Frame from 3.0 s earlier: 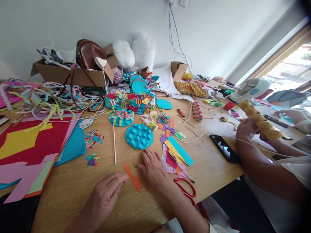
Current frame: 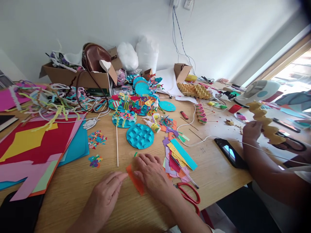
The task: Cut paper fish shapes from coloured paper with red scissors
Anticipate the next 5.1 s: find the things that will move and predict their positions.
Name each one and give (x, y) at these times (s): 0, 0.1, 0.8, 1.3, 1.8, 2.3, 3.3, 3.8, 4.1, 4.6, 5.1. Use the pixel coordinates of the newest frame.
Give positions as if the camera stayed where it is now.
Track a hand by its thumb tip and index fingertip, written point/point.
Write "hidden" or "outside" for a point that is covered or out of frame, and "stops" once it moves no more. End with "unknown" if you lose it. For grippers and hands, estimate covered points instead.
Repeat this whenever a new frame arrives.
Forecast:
bunch of tiny coloured paper scraps: (136, 155) (138, 156) (136, 154) (135, 153) (150, 183) hidden hidden (151, 185) stops
left hand: (120, 181)/(129, 176) (119, 177)/(129, 171) (127, 161)/(135, 156) (126, 160)/(134, 154) (123, 159)/(133, 154) (123, 166)/(136, 158) (124, 181)/(139, 174) (126, 180)/(138, 175) (123, 182)/(135, 176) (125, 183)/(137, 179) (127, 184)/(137, 180)
right hand: (134, 172)/(135, 163) (138, 169)/(138, 160) (138, 168)/(136, 159) (134, 166)/(134, 158) (144, 165)/(143, 161) (140, 179)/(140, 164) (160, 199)/(149, 182) (147, 188)/(144, 177) (149, 199)/(146, 184) (154, 188)/(151, 184) (154, 189)/(153, 185)

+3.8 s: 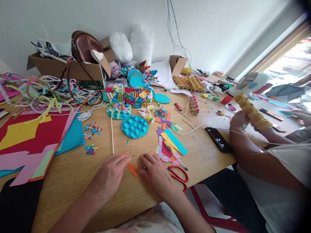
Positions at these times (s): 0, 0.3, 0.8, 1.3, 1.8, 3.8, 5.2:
bunch of tiny coloured paper scraps: (145, 168) (146, 168) (147, 168) (146, 168) (147, 167) (164, 110) hidden
left hand: (121, 164)/(132, 160) (118, 165)/(129, 161) (120, 166)/(131, 163) (122, 167)/(132, 164) (121, 167)/(133, 164) (111, 162)/(122, 157) (116, 163)/(126, 162)
right hand: (141, 171)/(138, 162) (143, 180)/(140, 168) (147, 171)/(144, 168) (147, 172)/(147, 169) (148, 168)/(146, 169) (163, 106)/(164, 105) (152, 164)/(150, 166)

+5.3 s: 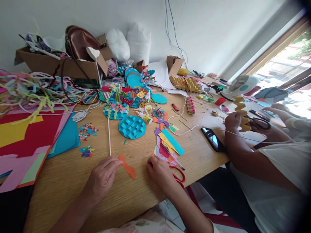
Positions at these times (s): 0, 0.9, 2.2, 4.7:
left hand: (113, 165)/(124, 164) (113, 165)/(124, 164) (110, 164)/(121, 163) (103, 160)/(116, 157)
right hand: (150, 163)/(147, 165) (150, 163)/(147, 165) (160, 148)/(157, 152) unknown

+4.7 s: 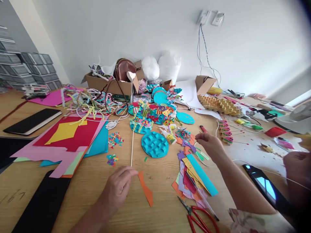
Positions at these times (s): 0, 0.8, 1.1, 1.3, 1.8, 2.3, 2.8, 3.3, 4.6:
red scissors: (197, 217) (197, 217) (195, 227) (197, 225) outside (224, 198) (223, 194) (231, 199) (231, 199)
pen with dark cap: (204, 200) (204, 200) (204, 200) (204, 200) (204, 200) (204, 200) (204, 200) (186, 196) (172, 176)
orange paper fish: hidden (110, 205) (112, 203) (114, 200) (116, 197) (115, 197) (117, 195) (115, 197) (120, 197)
left hand: (127, 174)/(139, 174) (104, 208)/(112, 194) (105, 206)/(114, 197) (106, 202)/(114, 196) (111, 205)/(115, 194) (110, 202)/(115, 189) (110, 203)/(118, 188) (108, 202)/(111, 188) (139, 198)/(150, 200)

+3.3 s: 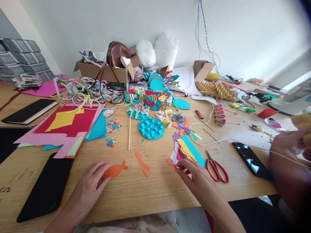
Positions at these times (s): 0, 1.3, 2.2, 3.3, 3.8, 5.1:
yellow paper with fish outline: (186, 150) (186, 150) hidden (185, 149) (187, 148) (113, 147)
pen with dark cap: (178, 168) (167, 153) (172, 138) (170, 140) stops
blue paper strip: (193, 151) (193, 151) (193, 151) (188, 141) (190, 141) (195, 150)
left hand: (109, 175)/(111, 165) (136, 171)/(146, 172) (145, 172)/(149, 179) (140, 171)/(147, 169) (141, 169)/(147, 169) (120, 144)/(123, 140)
right hand: (179, 167)/(177, 170) (177, 169)/(171, 165) (176, 146)/(173, 144) (194, 157)/(188, 153) (198, 150)/(193, 151) (144, 166)/(141, 161)

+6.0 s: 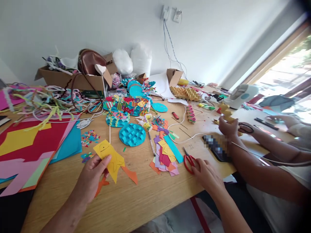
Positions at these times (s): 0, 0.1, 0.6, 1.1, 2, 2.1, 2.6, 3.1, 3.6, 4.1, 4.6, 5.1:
red scissors: (189, 161) (190, 162) (195, 159) (166, 160) (148, 166) (145, 171) (151, 188) (154, 194) (153, 193) stops
yellow paper with fish outline: (110, 159) (109, 159) (109, 163) (132, 165) (126, 154) (124, 156) (113, 158) (118, 159) (122, 160) (122, 162) (123, 164) (124, 164)
left hand: (115, 158)/(111, 160) (115, 157)/(112, 159) (114, 162)/(113, 165) (134, 160)/(134, 164) (130, 158)/(134, 154) (133, 163)/(133, 159) (121, 163)/(123, 164) (125, 166)/(128, 168) (128, 170)/(129, 169) (129, 172)/(131, 173) (129, 174)/(132, 175) (130, 175)/(132, 175)
right hand: (194, 165)/(194, 163) (194, 164)/(194, 163) (195, 165)/(195, 161) (153, 156)/(159, 160) (134, 160)/(140, 156) (132, 164)/(138, 159) (139, 177)/(141, 185) (140, 192)/(155, 197) (140, 194)/(156, 198) (139, 193)/(154, 198) (140, 194)/(154, 199) (140, 195)/(156, 197)

